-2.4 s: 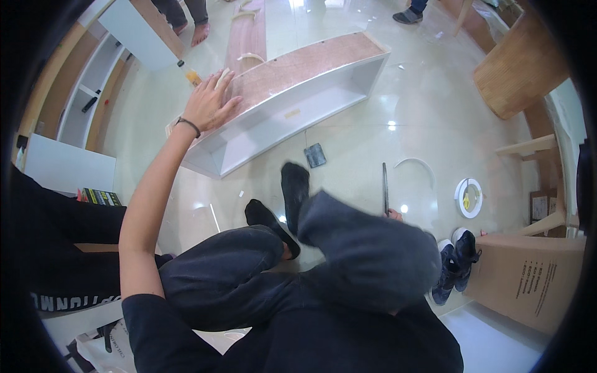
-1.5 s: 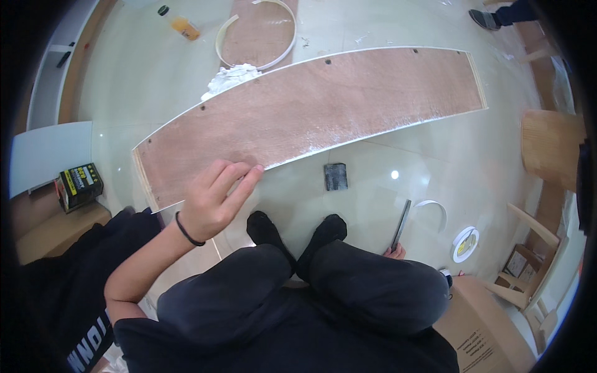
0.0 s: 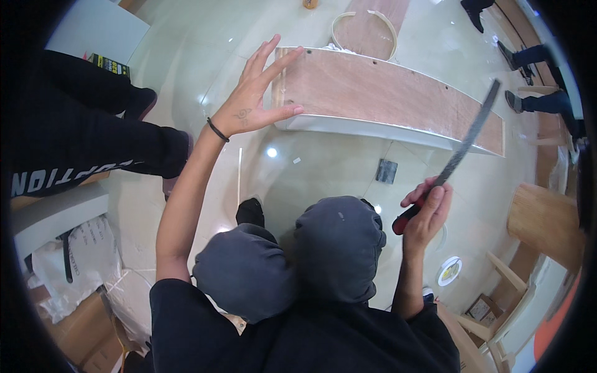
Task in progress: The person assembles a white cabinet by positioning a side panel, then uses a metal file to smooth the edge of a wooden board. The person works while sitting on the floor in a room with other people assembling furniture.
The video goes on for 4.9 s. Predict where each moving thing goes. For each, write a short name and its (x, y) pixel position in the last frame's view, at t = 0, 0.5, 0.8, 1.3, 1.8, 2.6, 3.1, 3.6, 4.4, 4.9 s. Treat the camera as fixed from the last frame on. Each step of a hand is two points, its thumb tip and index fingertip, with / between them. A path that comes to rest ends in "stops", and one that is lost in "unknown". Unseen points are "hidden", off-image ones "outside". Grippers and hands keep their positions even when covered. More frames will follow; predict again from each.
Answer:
curved plywood and white cabinet unit: (396, 98) (398, 102) (400, 110) (398, 110) (401, 106) (400, 105) (398, 105) (398, 104) (409, 146) (404, 149)
metal file with red and black handle: (450, 168) (476, 150) (473, 156) (472, 155) (471, 149) (469, 146) (470, 142) (472, 140) (479, 162) (480, 157)
left hand: (297, 112)/(295, 48) (294, 67)/(296, 55) (289, 66)/(295, 57) (278, 64)/(289, 63) (277, 63)/(286, 64) (277, 64)/(285, 64) (276, 70)/(287, 70) (277, 73)/(286, 72) (293, 141)/(301, 127) (286, 147)/(293, 131)
right hand: (439, 188)/(428, 180) (478, 139)/(470, 142) (476, 145)/(472, 147) (467, 137)/(469, 142) (465, 133)/(467, 138) (465, 131)/(465, 137) (465, 126)/(466, 132) (466, 125)/(466, 130) (476, 138)/(475, 137) (478, 134)/(479, 135)

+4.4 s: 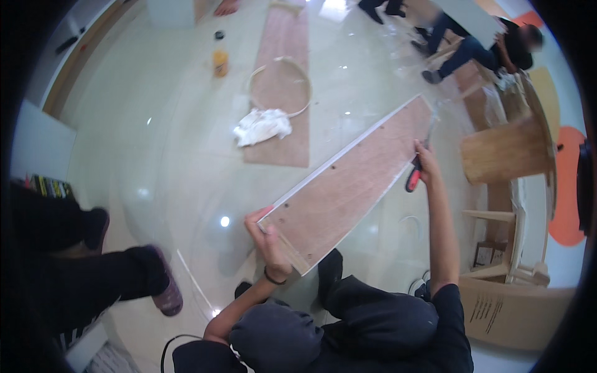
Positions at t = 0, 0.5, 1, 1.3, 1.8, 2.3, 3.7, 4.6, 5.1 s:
curved plywood and white cabinet unit: (359, 177) (357, 183) (352, 172) (365, 183) (353, 195) stops
metal file with red and black handle: (423, 154) (422, 150) (417, 144) (445, 184) (371, 249) (349, 226) (350, 246) (341, 268) (341, 270)
left hand: (264, 227)/(263, 210) (261, 236)/(258, 216) (260, 239)/(257, 221) (265, 238)/(258, 215) (203, 129)/(183, 111) (230, 267)/(220, 255) (283, 213)/(274, 191) (271, 223)/(275, 211) (279, 229)/(270, 209)
right hand: (412, 136)/(410, 135) (413, 133)/(414, 132) (407, 126)/(408, 120) (442, 175)/(437, 173) (369, 269)/(370, 253) (350, 266)/(352, 251) (355, 286)/(354, 263) (347, 288)/(344, 288) (348, 291)/(347, 293)

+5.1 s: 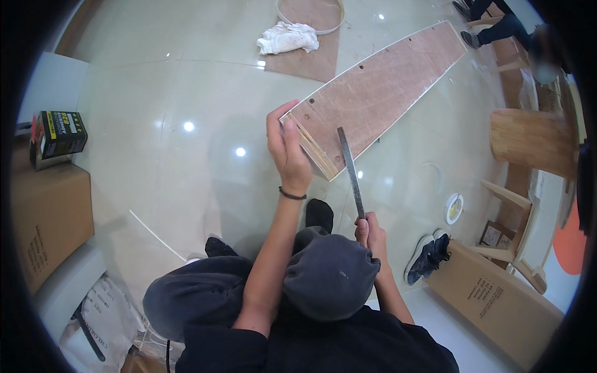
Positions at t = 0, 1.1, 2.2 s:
curved plywood and white cabinet unit: (382, 90) (378, 95) (409, 72)
metal file with red and black handle: (356, 194) (383, 139) (353, 195)
left hand: (296, 124)/(289, 104) (341, 172)/(288, 113) (332, 167)/(286, 115)
right hand: (361, 219)/(359, 223) (381, 172)/(377, 186) (356, 216)/(354, 219)

